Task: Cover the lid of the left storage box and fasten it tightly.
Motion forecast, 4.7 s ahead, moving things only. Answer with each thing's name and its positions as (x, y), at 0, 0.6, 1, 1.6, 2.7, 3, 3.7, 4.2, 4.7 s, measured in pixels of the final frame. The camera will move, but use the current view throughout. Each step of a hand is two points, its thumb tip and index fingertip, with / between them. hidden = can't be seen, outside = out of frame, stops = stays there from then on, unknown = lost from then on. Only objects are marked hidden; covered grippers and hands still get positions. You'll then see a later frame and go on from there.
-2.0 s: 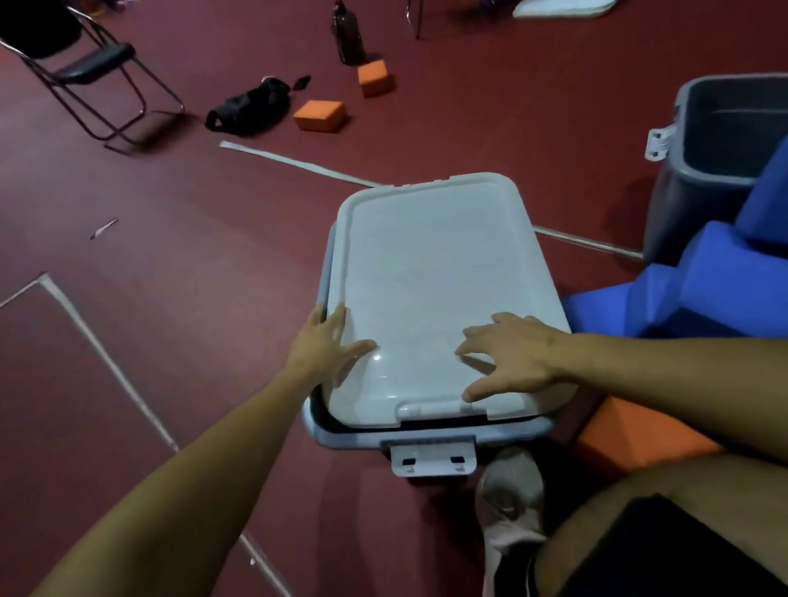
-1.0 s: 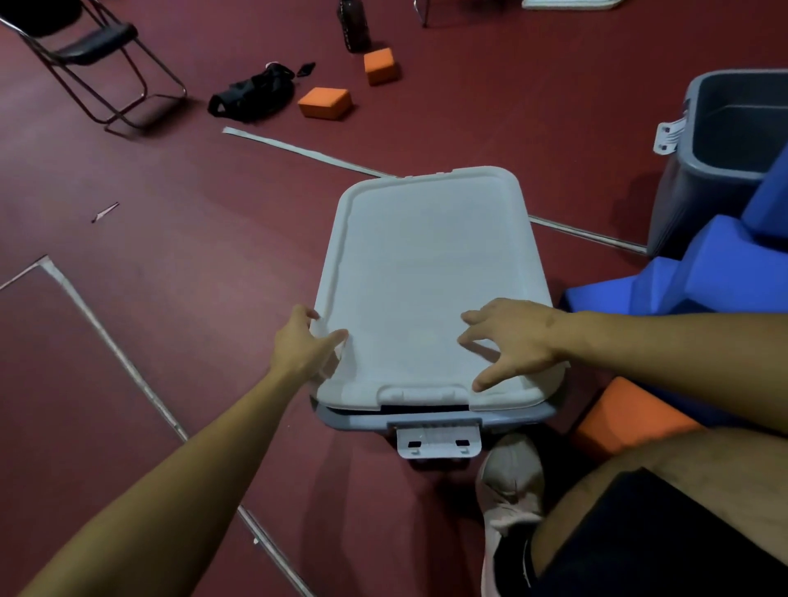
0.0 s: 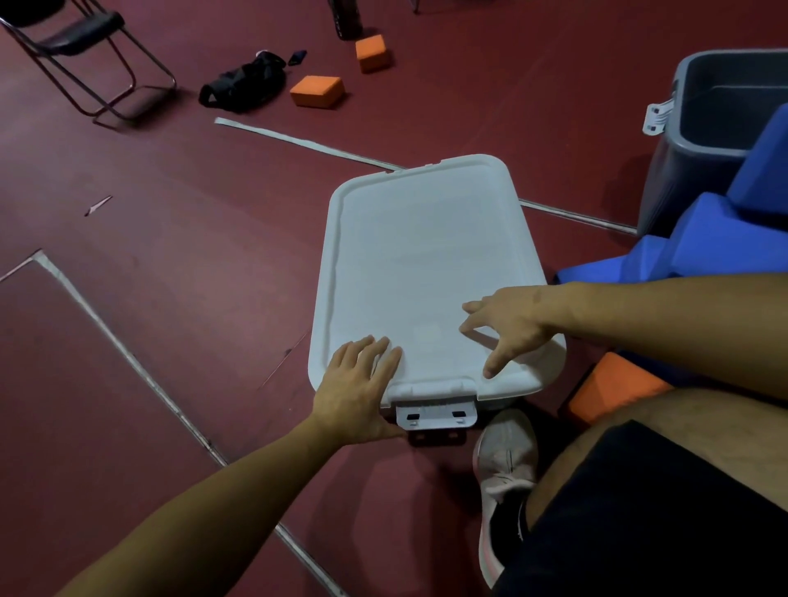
white plastic box lid: (431, 278) (426, 276) (398, 267) (395, 279) (406, 319) (408, 307) (411, 308) (396, 314) (265, 327)
grey plastic storage box: (436, 410) (436, 410) (408, 394) (408, 424) (451, 437) (469, 423) (473, 421) (455, 426) (367, 394)
left hand: (415, 433)/(394, 353) (397, 373)/(392, 345) (347, 314)/(344, 306) (435, 309)/(408, 276) (467, 259)/(435, 235) (465, 259)/(432, 233) (467, 258)/(433, 233) (462, 245)/(433, 228) (390, 253)/(375, 237)
right hand: (481, 375)/(461, 329) (478, 361)/(460, 319) (490, 364)/(456, 322) (481, 356)/(469, 312) (493, 243)/(525, 200) (490, 235)/(530, 192) (498, 241)/(519, 210) (520, 273)/(550, 236) (415, 312)/(403, 261)

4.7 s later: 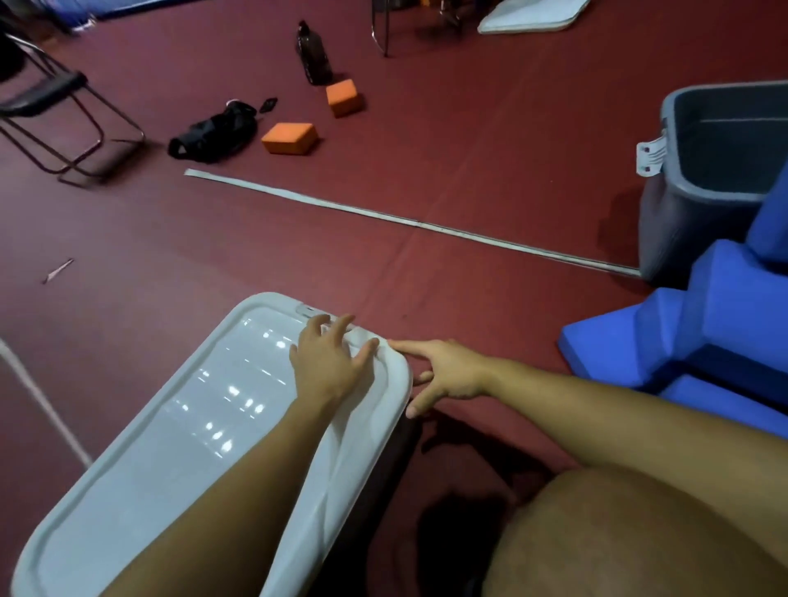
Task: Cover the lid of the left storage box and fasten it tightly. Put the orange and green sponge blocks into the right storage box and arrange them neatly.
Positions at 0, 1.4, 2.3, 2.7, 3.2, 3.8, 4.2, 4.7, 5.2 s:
left hand: (373, 340)/(354, 317) outside outside outside outside outside outside unknown

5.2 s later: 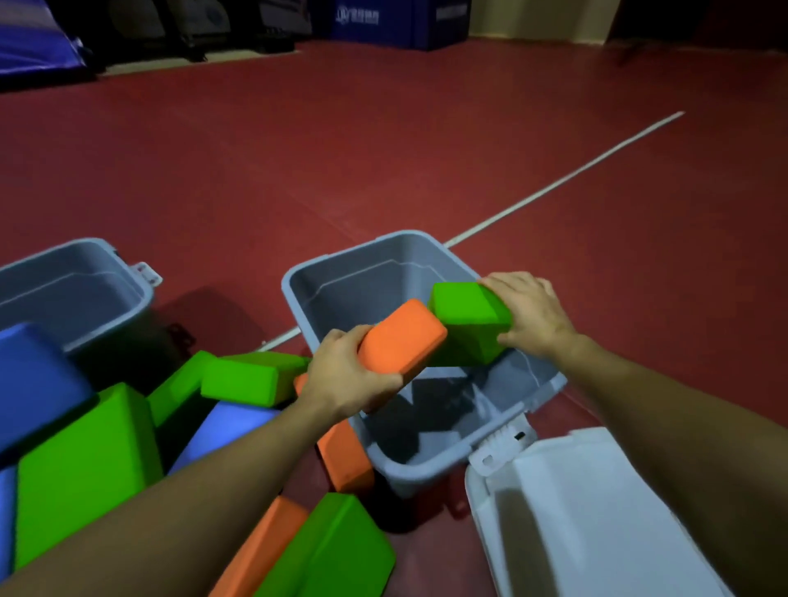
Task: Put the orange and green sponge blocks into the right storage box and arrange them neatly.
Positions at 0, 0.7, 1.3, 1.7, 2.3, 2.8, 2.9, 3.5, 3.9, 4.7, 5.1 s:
orange sponge block: (401, 345) (424, 401) (421, 408) (408, 406) stops
green sponge block: (469, 322) (471, 378) stops
green sponge block: (330, 551) (330, 551) (330, 551) (330, 551) (324, 595) (226, 575) (186, 579) (135, 588) (145, 565) (114, 343) (335, 270)
orange sponge block: (341, 446) (341, 446) (341, 446) (341, 446) (341, 446) (317, 432) (317, 434) (323, 428) (310, 438) (289, 332) (438, 268)
left hand: (400, 380)/(384, 333) (419, 422)/(394, 392) (418, 416)/(400, 384) (394, 397)/(383, 371) outside/(294, 545) (211, 552)/(196, 496) (168, 548)/(159, 485) (152, 567)/(116, 516) (149, 577)/(144, 493) (96, 426)/(16, 369) (330, 339)/(275, 289)
right hand: (501, 344)/(481, 284) (510, 368)/(470, 337) (506, 370)/(469, 347) (484, 384)/(452, 335) (277, 451)/(266, 386) (270, 444)/(305, 404) (273, 429)/(304, 408) (323, 499)/(333, 449) (288, 478)/(320, 433) (277, 352)/(316, 297) (447, 309)/(462, 254)

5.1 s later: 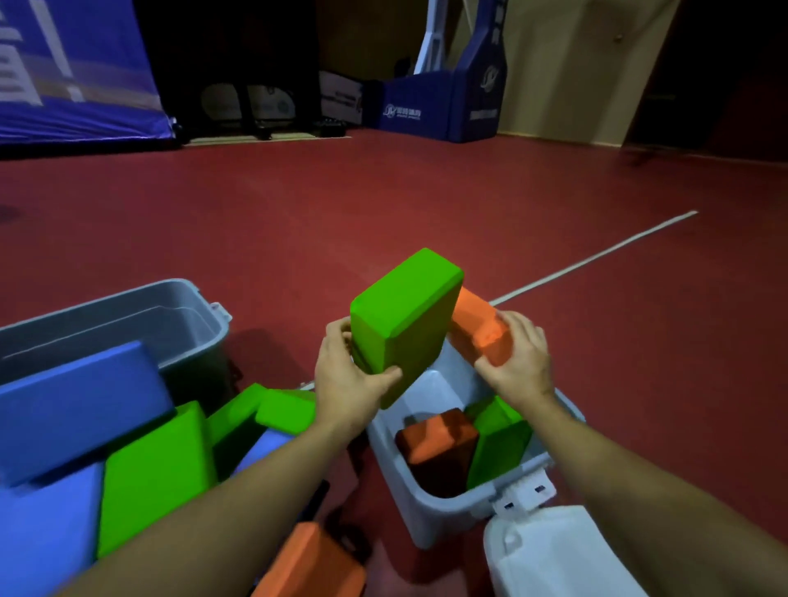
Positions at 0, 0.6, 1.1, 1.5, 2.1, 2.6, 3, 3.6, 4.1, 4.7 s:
grey plastic storage box: (468, 437) (468, 437) (468, 437) (440, 401) (431, 446) stops
green sponge block: (405, 320) (413, 364) (417, 386) (413, 400) (389, 423) (398, 444) stops
orange sponge block: (477, 327) (478, 349) (471, 371) (467, 380) (460, 421) (457, 440) stops
left hand: (399, 370)/(362, 330) (402, 402)/(379, 374) (410, 414)/(387, 373) (416, 422)/(379, 399) (385, 458)/(352, 410) (392, 443)/(377, 409) (393, 449)/(387, 421) stops
right hand: (483, 361)/(496, 319) (486, 365)/(475, 324) (466, 389)/(453, 350) (476, 400)/(486, 374) (464, 455)/(502, 414) (440, 449)/(443, 417) (453, 463)/(445, 416) (456, 462)/(450, 425) (453, 455)/(446, 424) (454, 459)/(445, 417)

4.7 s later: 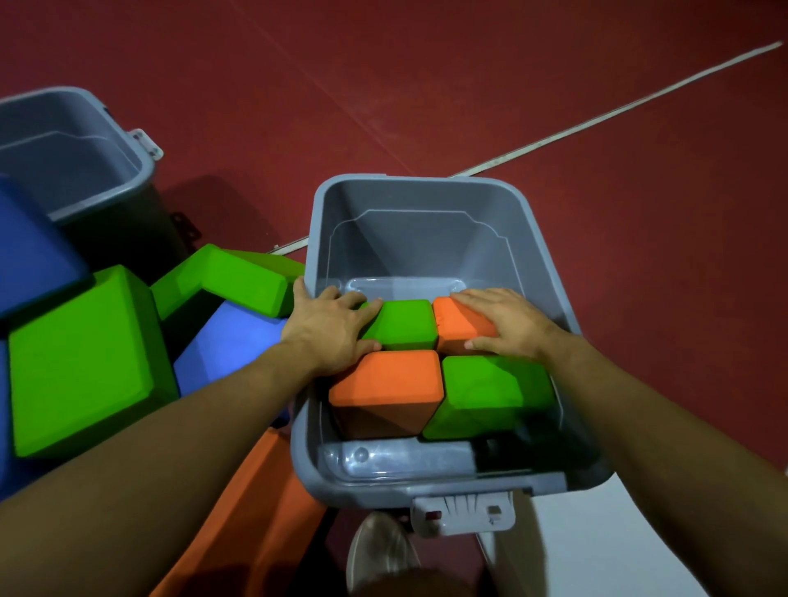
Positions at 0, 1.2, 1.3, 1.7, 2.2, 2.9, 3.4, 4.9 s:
green sponge block: (491, 394) (474, 399) (474, 398) (471, 377) (472, 381) (482, 390) stops
left hand: (384, 338)/(382, 293) (380, 402)/(384, 330) (376, 402)/(386, 329) (377, 399)/(385, 326) (379, 397)/(385, 326) (373, 398)/(382, 324) (372, 400)/(383, 325) (328, 318)/(303, 302)
right hand: (463, 345)/(454, 294) (470, 421)/(453, 353) (475, 416)/(453, 348) (472, 402)/(448, 335) (473, 410)/(455, 337) (470, 339)/(453, 291) (469, 344)/(450, 303) (362, 325)/(360, 268)

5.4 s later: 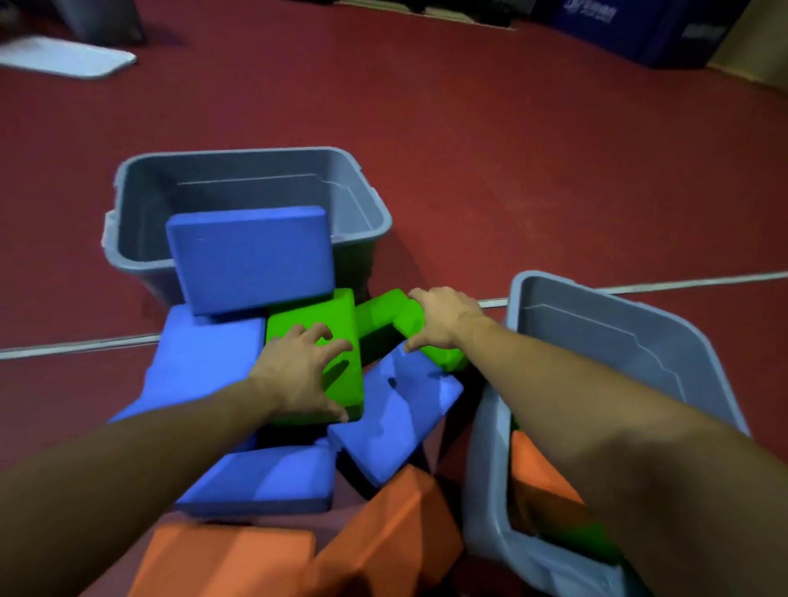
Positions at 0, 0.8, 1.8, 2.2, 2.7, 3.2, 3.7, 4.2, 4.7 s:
blue sponge block: (251, 259) (251, 259) (279, 242) (442, 148) (633, 291) (589, 355) (577, 380) (574, 388) (585, 387)
green sponge block: (428, 332) (437, 302) (368, 247) (570, 183) (773, 376) (693, 387) (657, 407) (661, 411) (666, 410)
left hand: (349, 420)/(351, 346) (343, 358)/(323, 309) (250, 263)/(207, 248) (432, 203)/(378, 161) (630, 319)/(610, 251) (589, 373)/(600, 335) (576, 399)/(578, 362) (581, 412)/(565, 371) (593, 419)/(570, 384)
right hand: (402, 352)/(414, 300) (430, 334)/(460, 290) (377, 292)/(399, 232) (562, 242)/(619, 172) outside (722, 416)/(706, 358) (678, 440)/(651, 387) (643, 431)/(638, 401) (635, 423)/(632, 384)

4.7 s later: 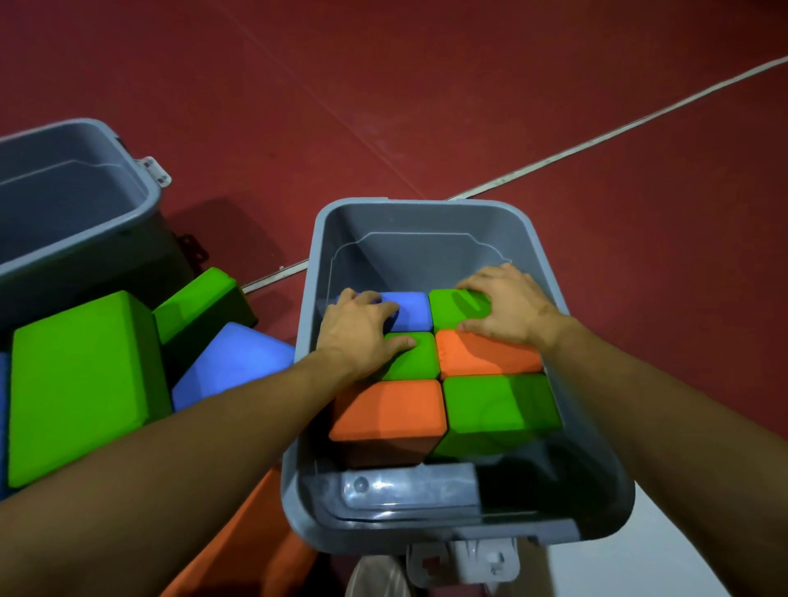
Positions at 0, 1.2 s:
blue sponge block: (398, 311) (309, 318)
green sponge block: (464, 309) (378, 326)
left hand: (413, 341)/(393, 311) outside
right hand: (457, 329)/(456, 288) (16, 405)/(56, 322)

